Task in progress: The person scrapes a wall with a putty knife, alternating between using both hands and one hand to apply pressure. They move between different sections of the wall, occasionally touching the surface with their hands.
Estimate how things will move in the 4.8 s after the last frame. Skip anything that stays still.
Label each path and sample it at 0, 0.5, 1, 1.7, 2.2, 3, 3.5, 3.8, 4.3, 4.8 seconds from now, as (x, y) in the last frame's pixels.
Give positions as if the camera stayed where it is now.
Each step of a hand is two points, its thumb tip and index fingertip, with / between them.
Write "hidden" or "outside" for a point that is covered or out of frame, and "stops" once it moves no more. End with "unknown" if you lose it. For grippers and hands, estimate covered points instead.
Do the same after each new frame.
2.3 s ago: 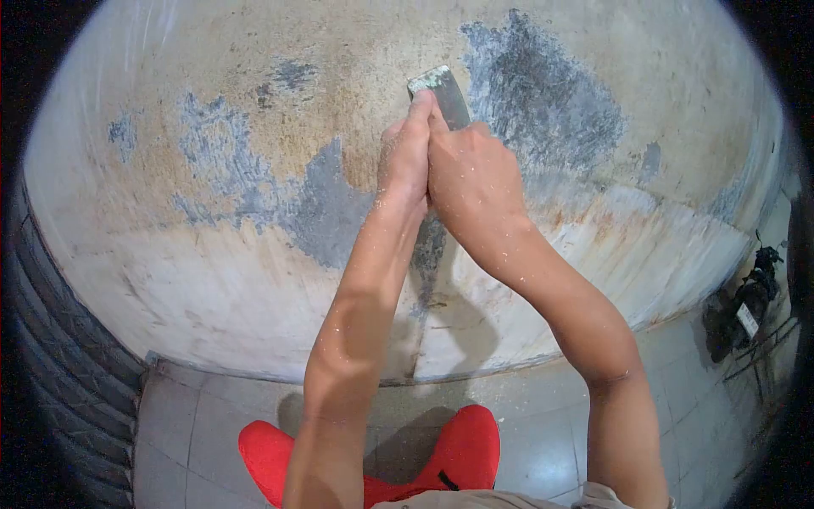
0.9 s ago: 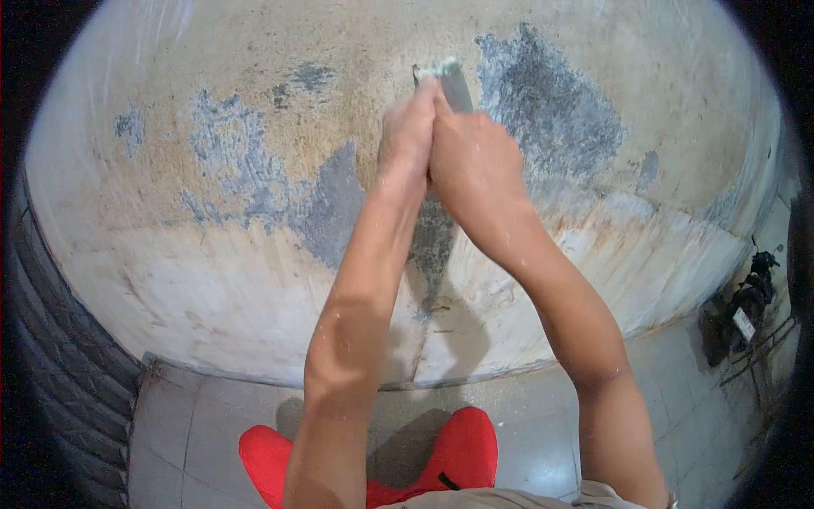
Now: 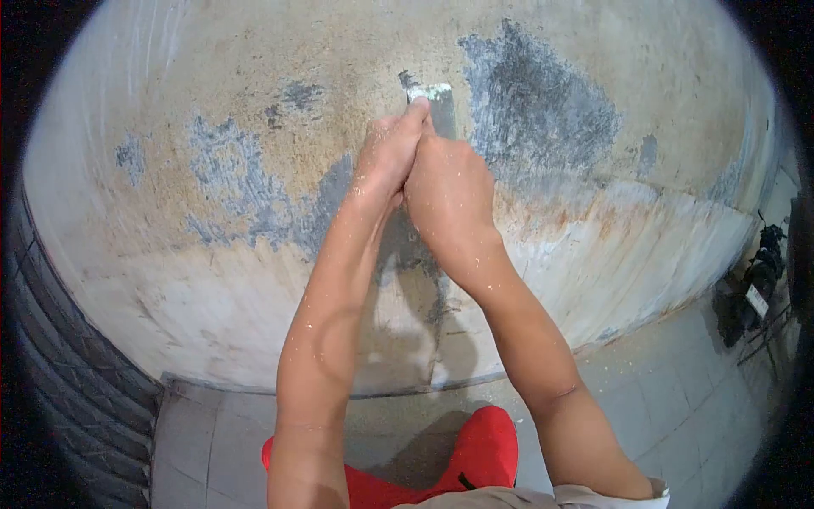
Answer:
metal putty knife: (438, 115) (443, 126) (453, 107) (440, 104) (428, 74) (474, 231) (478, 191) (479, 184) (477, 185) (484, 173)
left hand: (424, 99)/(431, 133) (424, 102)/(435, 138) (434, 100)/(439, 139) (420, 87)/(435, 120) (405, 72)/(424, 99) (463, 214)/(462, 246) (469, 177)/(467, 213) (469, 167)/(470, 201) (467, 163)/(470, 196) (474, 157)/(474, 194)
right hand: (423, 153)/(429, 143) (426, 160)/(431, 152) (436, 157)/(437, 154) (430, 149)/(435, 132) (420, 134)/(425, 108) (465, 268)/(468, 228) (466, 236)/(470, 197) (464, 227)/(470, 189) (464, 223)/(470, 195) (468, 213)/(474, 190)

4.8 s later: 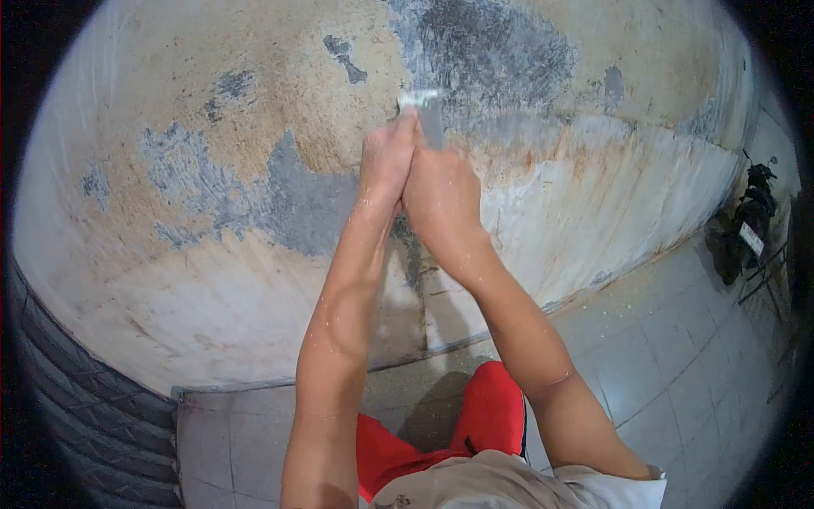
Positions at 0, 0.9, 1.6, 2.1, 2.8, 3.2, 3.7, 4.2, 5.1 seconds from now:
metal putty knife: (427, 121) (425, 101) (427, 96) (428, 84) (423, 64) (420, 48) (410, 62) (416, 98) (412, 64)
left hand: (413, 106)/(421, 143) (408, 92)/(419, 128) (408, 80)/(419, 118) (410, 68)/(421, 102) (407, 53)/(419, 79) (404, 43)/(419, 72) (391, 53)/(409, 83) (402, 75)/(413, 104) (391, 56)/(411, 92)
right hand: (417, 165)/(421, 140) (413, 151)/(418, 143) (412, 139)/(417, 142) (416, 127)/(420, 127) (414, 107)/(420, 108) (411, 99)/(415, 93) (402, 114)/(408, 90) (407, 134)/(412, 130) (406, 118)/(411, 104)

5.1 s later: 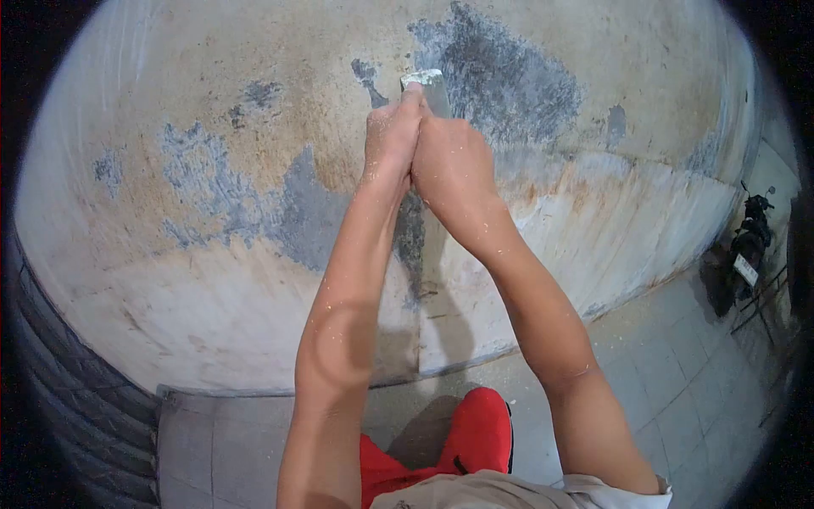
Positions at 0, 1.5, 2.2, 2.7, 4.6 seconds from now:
metal putty knife: (432, 97) (418, 133) (421, 123) (424, 125) hidden
left hand: (414, 87)/(430, 123) (400, 115)/(414, 148) (406, 111)/(418, 143) (412, 108)/(419, 134) (409, 430)/(404, 429)
right hand: (423, 147)/(428, 134) (410, 173)/(415, 149) (409, 170)/(415, 167) (413, 167)/(417, 167) (427, 423)/(428, 421)

